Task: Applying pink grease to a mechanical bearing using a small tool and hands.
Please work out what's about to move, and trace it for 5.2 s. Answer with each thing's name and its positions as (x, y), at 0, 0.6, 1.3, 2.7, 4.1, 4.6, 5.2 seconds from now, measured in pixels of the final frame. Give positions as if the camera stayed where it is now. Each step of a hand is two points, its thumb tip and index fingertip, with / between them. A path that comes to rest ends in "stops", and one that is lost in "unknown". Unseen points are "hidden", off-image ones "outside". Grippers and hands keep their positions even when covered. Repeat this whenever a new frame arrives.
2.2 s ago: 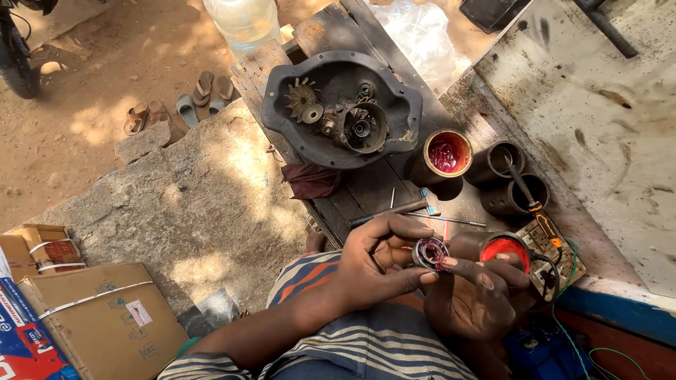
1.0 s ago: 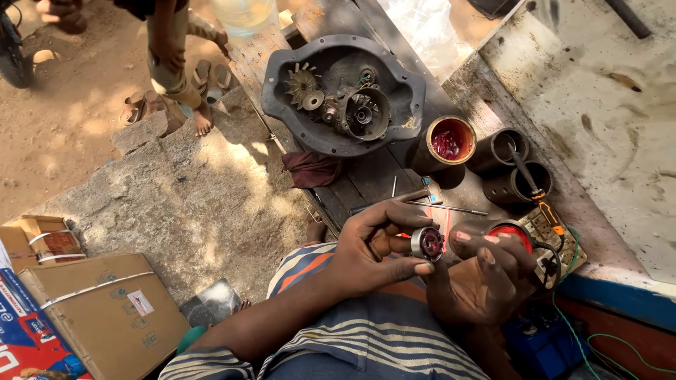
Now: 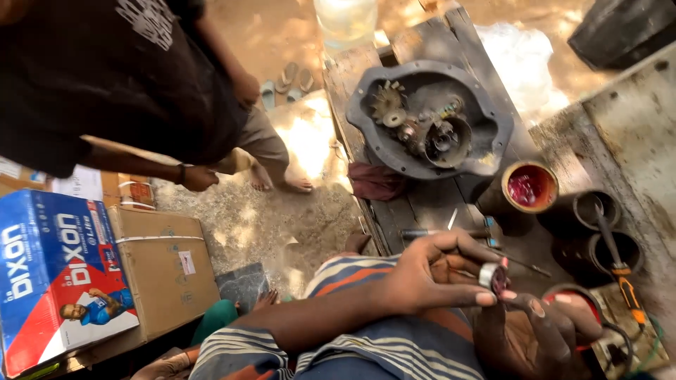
small steel ball bearing: (493, 279) (519, 313) (514, 335) (409, 246) (472, 166) (486, 171) (480, 179)
left hand: (481, 297)/(490, 264) (506, 324)/(509, 306) (507, 345)/(508, 326) (410, 259)/(404, 237) (473, 168)/(469, 162) (487, 169)/(481, 166) (479, 181)/(473, 173)
right hand: (488, 288)/(488, 296) (526, 323)/(557, 338) (517, 340)/(553, 362) (525, 260)/(579, 228) (510, 195)/(560, 165) (501, 188)/(540, 156) (506, 201)/(545, 171)

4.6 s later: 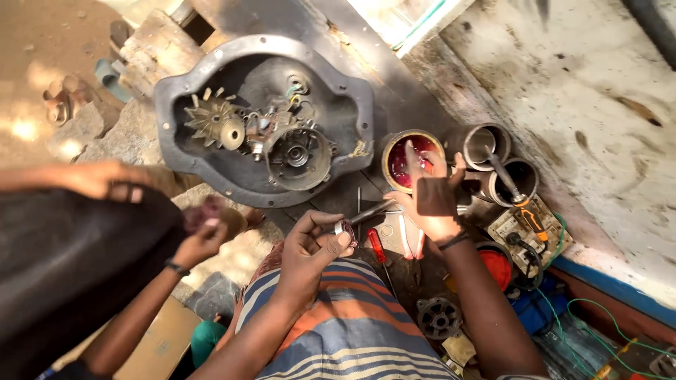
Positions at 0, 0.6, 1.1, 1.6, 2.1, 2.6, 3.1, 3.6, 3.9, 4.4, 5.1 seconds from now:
small steel ball bearing: (345, 232) (336, 266) (351, 360) outside outside outside outside outside outside outside outside
left hand: (344, 236)/(340, 221) (332, 278)/(329, 254) outside/(340, 342) outside outside outside outside outside outside outside outside
right hand: (384, 195)/(410, 143) (394, 209)/(419, 164) outside/(444, 318) outside outside outside outside outside outside outside outside

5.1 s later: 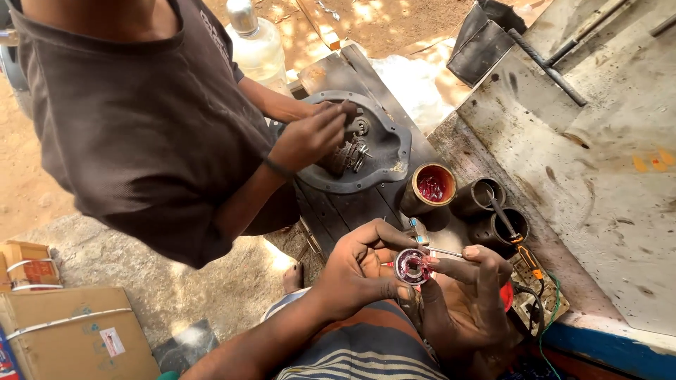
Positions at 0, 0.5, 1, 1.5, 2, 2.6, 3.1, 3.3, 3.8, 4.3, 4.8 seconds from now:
small steel ball bearing: (413, 267) (412, 269) (409, 266) (410, 266) (408, 264) (409, 267) (407, 268) (403, 272) (398, 258) (397, 261) (402, 257)
left hand: (406, 291)/(410, 246) (408, 294)/(404, 252) (408, 293)/(403, 248) (405, 290)/(402, 245) (408, 293)/(397, 247) (412, 294)/(400, 250) (404, 290)/(404, 248) (392, 282)/(405, 255) (389, 277)/(400, 238) (392, 283)/(396, 242) (386, 267)/(396, 254)
right hand: (422, 271)/(481, 245) (427, 272)/(472, 281) (422, 271)/(451, 297) (415, 271)/(472, 258) (419, 276)/(472, 262) (408, 282)/(461, 283) (406, 284)/(475, 283) (424, 307)/(495, 269) (398, 292)/(454, 271) (402, 273)/(432, 285) (395, 277)/(436, 274)

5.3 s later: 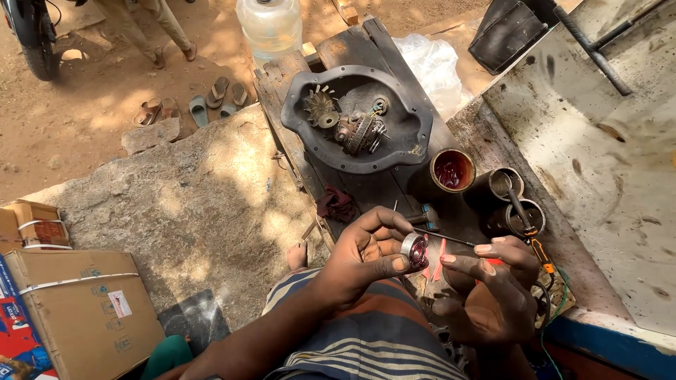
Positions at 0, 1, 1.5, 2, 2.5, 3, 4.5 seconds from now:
small steel ball bearing: (415, 250) (418, 262) (414, 247) (410, 241) (412, 244) (416, 245) (480, 324)
left hand: (404, 262)/(409, 228) (408, 262)/(424, 249) (403, 261)/(409, 226) (408, 263)/(400, 223) (408, 261)/(400, 226) (413, 268)/(402, 227) (474, 353)/(467, 301)
right hand: (439, 298)/(482, 256) (400, 322)/(418, 274) (443, 324)/(488, 231) (412, 330)/(470, 253) (421, 266)/(483, 247) (427, 258)/(461, 254) (454, 343)/(525, 359)

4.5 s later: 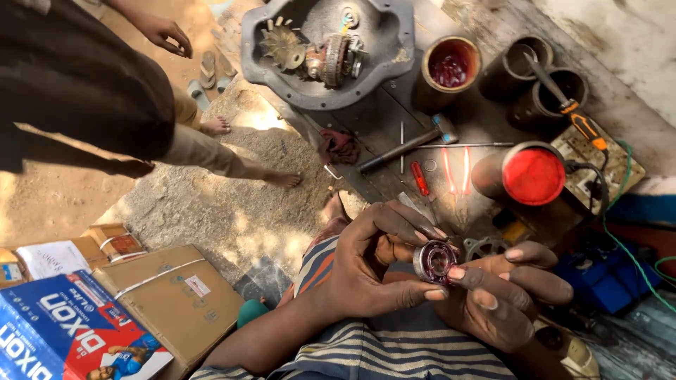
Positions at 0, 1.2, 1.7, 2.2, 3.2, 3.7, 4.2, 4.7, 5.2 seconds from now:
small steel ball bearing: (436, 263) (511, 322) (503, 319) (490, 303) (561, 316) (522, 273) (510, 267) (520, 274) (506, 262)
left hand: (433, 296)/(418, 242) (507, 353)/(491, 299) (493, 346)/(486, 291) (481, 331)/(471, 279) (538, 333)/(549, 283) (516, 300)/(508, 249) (502, 292)/(493, 244) (511, 301)/(504, 253) (500, 288)/(488, 242)
right hand: (430, 284)/(483, 292) (483, 333)/(605, 363) (499, 319)/outside (493, 310)/(574, 350) (537, 322)/outside (521, 329)/(646, 303) (508, 295)/(637, 327) (532, 285)/(608, 321) (510, 277)/(609, 281)

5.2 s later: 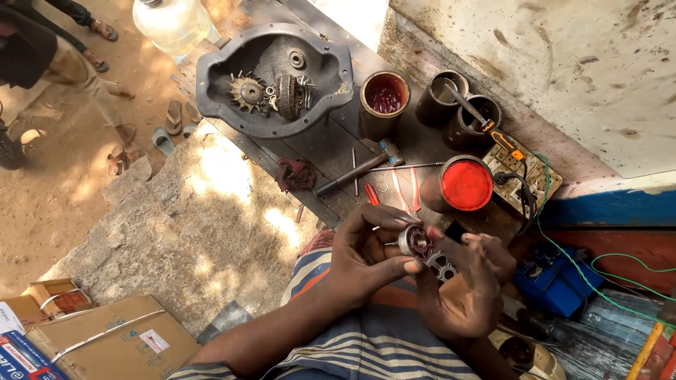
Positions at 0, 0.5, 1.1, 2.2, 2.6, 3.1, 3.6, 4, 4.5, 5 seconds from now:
small steel ball bearing: (414, 241) (411, 241) (413, 249) (372, 235) (302, 184) (202, 161) (188, 142) (199, 138) (258, 142) (299, 159)
maroon cloth rag: (296, 175) (296, 175) (296, 175) (296, 175) (296, 175) (284, 170) (272, 165) (269, 153) (272, 129) (282, 125)
left hand: (411, 264)/(399, 225) (412, 262)/(396, 225) (413, 274)/(399, 232) (373, 260)/(357, 224) (297, 195)/(292, 180) (193, 167)/(197, 159) (177, 148)/(187, 140) (190, 141)/(197, 132) (247, 145)/(258, 136) (283, 153)/(306, 152)
right hand: (420, 254)/(480, 238) (425, 255)/(463, 253) (420, 256)/(464, 248) (391, 239)/(415, 248) (333, 200)/(384, 162) (293, 198)/(288, 176) (298, 173)/(297, 170) (303, 175)/(297, 169) (303, 168)/(310, 155) (377, 192)/(391, 177)

